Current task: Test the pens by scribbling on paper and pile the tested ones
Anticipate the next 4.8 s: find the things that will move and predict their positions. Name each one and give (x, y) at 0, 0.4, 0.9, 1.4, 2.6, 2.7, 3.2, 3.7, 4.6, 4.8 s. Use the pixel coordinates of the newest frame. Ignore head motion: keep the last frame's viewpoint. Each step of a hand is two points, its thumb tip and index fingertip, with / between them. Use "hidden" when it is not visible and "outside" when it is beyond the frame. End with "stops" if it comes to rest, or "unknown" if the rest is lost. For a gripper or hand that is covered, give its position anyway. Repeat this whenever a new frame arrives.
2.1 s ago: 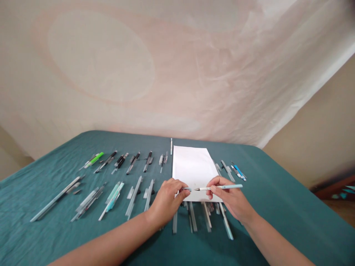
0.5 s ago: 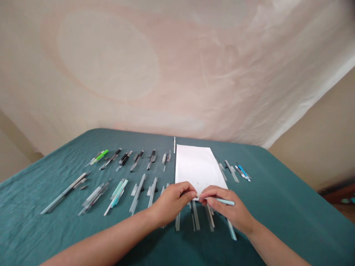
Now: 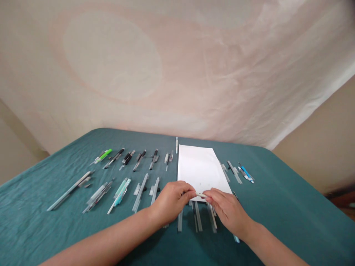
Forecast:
white pen with pale blue end: (203, 196) (193, 181) (167, 154) (174, 144) (177, 145) (177, 145) (177, 145) (177, 145) (168, 138) (174, 124)
white capped pen: (177, 145) (177, 145) (177, 145) (177, 145) (177, 145) (177, 145) (177, 145) (177, 145) (173, 138) (176, 125)
left hand: (196, 193)/(199, 200) (195, 182)/(191, 177) (172, 148)/(172, 150) (180, 139)/(178, 137) (176, 170)/(175, 169) (174, 187)/(171, 184) (170, 194)/(169, 192) (170, 189)/(171, 191) (169, 191)/(172, 195) (170, 191)/(172, 194)
right hand: (209, 201)/(202, 199) (207, 196)/(199, 187) (221, 183)/(216, 176) (224, 182)/(217, 177) (229, 177)/(229, 173) (228, 178)/(228, 174) (230, 178)/(228, 174) (252, 173)/(252, 172) (169, 143)/(172, 140) (176, 136)/(179, 134)

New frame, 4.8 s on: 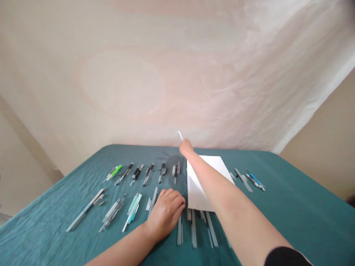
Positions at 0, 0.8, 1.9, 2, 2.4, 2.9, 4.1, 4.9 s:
white pen with pale blue end: (181, 137) (253, 163) (258, 171) stops
white capped pen: (182, 137) (255, 162) (259, 170) stops
blue pen barrel: (257, 181) (257, 181) (259, 174) (261, 175) (216, 192) (216, 197) stops
grey pen grip with white tip: hidden hidden hidden hidden (220, 191) (221, 198) stops
thin dark pen refill: hidden hidden hidden hidden (205, 186) (203, 193) (201, 192) (205, 194)
left hand: (183, 204)/(185, 208) (185, 202)/(189, 201) (183, 202)/(189, 204) (185, 201)/(191, 202) (212, 191)/(211, 191) (189, 174)/(189, 175) (194, 180)/(192, 176) (201, 184)/(202, 183)
right hand: (183, 147)/(185, 145) (253, 166)/(254, 168) (257, 179)/(259, 180) (256, 179)/(256, 182) (214, 194)/(213, 197) (211, 203)/(208, 202) stops

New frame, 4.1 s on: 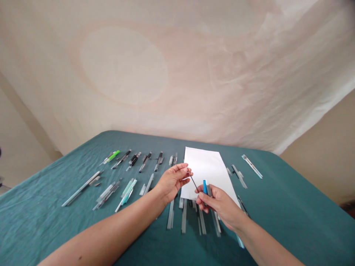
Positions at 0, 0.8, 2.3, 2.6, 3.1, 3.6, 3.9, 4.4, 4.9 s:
blue pen barrel: (205, 189) (206, 188) (198, 187) stops
thin dark pen refill: (194, 183) (197, 185) (188, 169) (192, 174) (192, 175) (193, 176) (192, 175) (191, 169) (191, 169)
left hand: (188, 170)/(187, 166) (195, 174)/(196, 174) (181, 157)/(182, 155) (189, 166)/(190, 165) (190, 166)/(191, 166) (191, 168)/(193, 169) (191, 168)/(192, 169) (193, 172)/(197, 175) (197, 176)/(192, 158)
right hand: (200, 193)/(198, 193) (201, 192)/(200, 193) (200, 191)/(193, 189) (200, 191)/(193, 188) (199, 191)/(192, 188) (200, 191)/(192, 189) (199, 192)/(192, 191) (199, 192)/(194, 197) (200, 191)/(194, 193)

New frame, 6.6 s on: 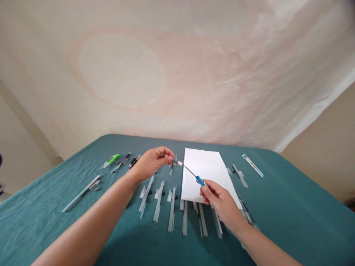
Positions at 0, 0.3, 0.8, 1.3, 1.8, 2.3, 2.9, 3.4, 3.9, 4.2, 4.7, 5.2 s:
blue pen barrel: (201, 183) (200, 183) (200, 186) (201, 188) (201, 188) (196, 186) (192, 183) (196, 183) (199, 185) (199, 185) (197, 186) (196, 185)
grey pen grip with white tip: (176, 160) (178, 165) (187, 173) (188, 172) (188, 174) (183, 169) (179, 164) (187, 169) stops
left hand: (173, 158)/(173, 158) (175, 161)/(176, 161) (188, 172)/(188, 171) (190, 170)/(190, 171) (190, 171)/(191, 172) (190, 174)/(191, 172) (186, 170)/(187, 168) (192, 174)/(195, 172) (190, 173)/(191, 174) (191, 174)/(192, 173) (190, 172)/(194, 170) (189, 171)/(190, 172)
right hand: (204, 187)/(198, 185) (204, 188)/(197, 185) (203, 191)/(200, 187) (204, 191)/(202, 187) (203, 192)/(201, 189) (199, 193)/(196, 190) (199, 195)/(197, 205) (200, 192)/(198, 196) (205, 193)/(203, 189) (202, 194)/(202, 193) (202, 189)/(202, 198) (201, 191)/(201, 200)

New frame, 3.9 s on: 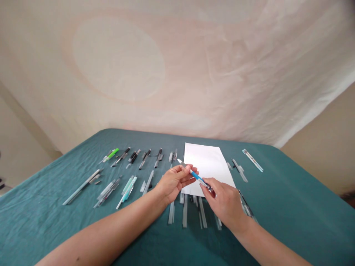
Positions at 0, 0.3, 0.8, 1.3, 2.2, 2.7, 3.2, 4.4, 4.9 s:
blue pen barrel: (199, 179) (199, 180) (197, 180) (196, 179) (200, 180) (197, 181) (198, 184) (213, 177) (226, 175)
grey pen grip with white tip: (184, 165) (184, 165) (187, 163) (186, 164) (189, 163) (189, 163) (190, 165) (202, 189) (222, 195)
left hand: (190, 168)/(191, 169) (191, 169)/(192, 168) (190, 166)/(194, 164) (189, 166)/(190, 166) (190, 166)/(194, 161) (191, 166)/(194, 157) (190, 166)/(194, 164) (204, 187)/(209, 194) (205, 187)/(209, 190)
right hand: (205, 187)/(203, 183) (202, 188)/(201, 187) (202, 183)/(202, 192) (201, 185)/(200, 194) (205, 182)/(200, 192) (203, 186)/(199, 194) (202, 186)/(198, 195) (225, 166)/(218, 166) (231, 162)/(227, 166)

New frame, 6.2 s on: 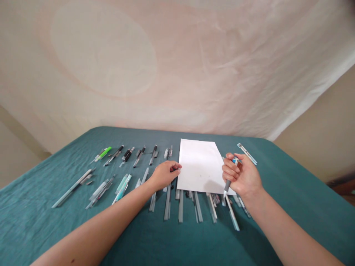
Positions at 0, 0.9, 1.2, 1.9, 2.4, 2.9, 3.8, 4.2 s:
white sheet of paper: (202, 166) (189, 152) (189, 152) (196, 156) stops
blue pen barrel: (232, 168) (220, 159) (226, 156) (235, 168) (228, 173) (231, 171) stops
grey pen grip with white tip: (227, 188) (211, 158) (218, 154) (219, 169) (213, 173) (216, 173) (227, 166) (227, 166)
left hand: (179, 172)/(181, 169) (174, 160)/(171, 153) (174, 161)/(173, 155) (178, 170)/(180, 158) (180, 171)/(181, 156) (219, 203)/(213, 183) (217, 202)/(218, 188) (219, 209)/(226, 203)
right hand: (234, 155)/(234, 159) (226, 156)/(224, 158) (229, 155)/(230, 157) (219, 166)/(217, 170) (214, 172)/(212, 173) (217, 171)/(217, 173) (225, 171)/(224, 165) (225, 170)/(225, 164)

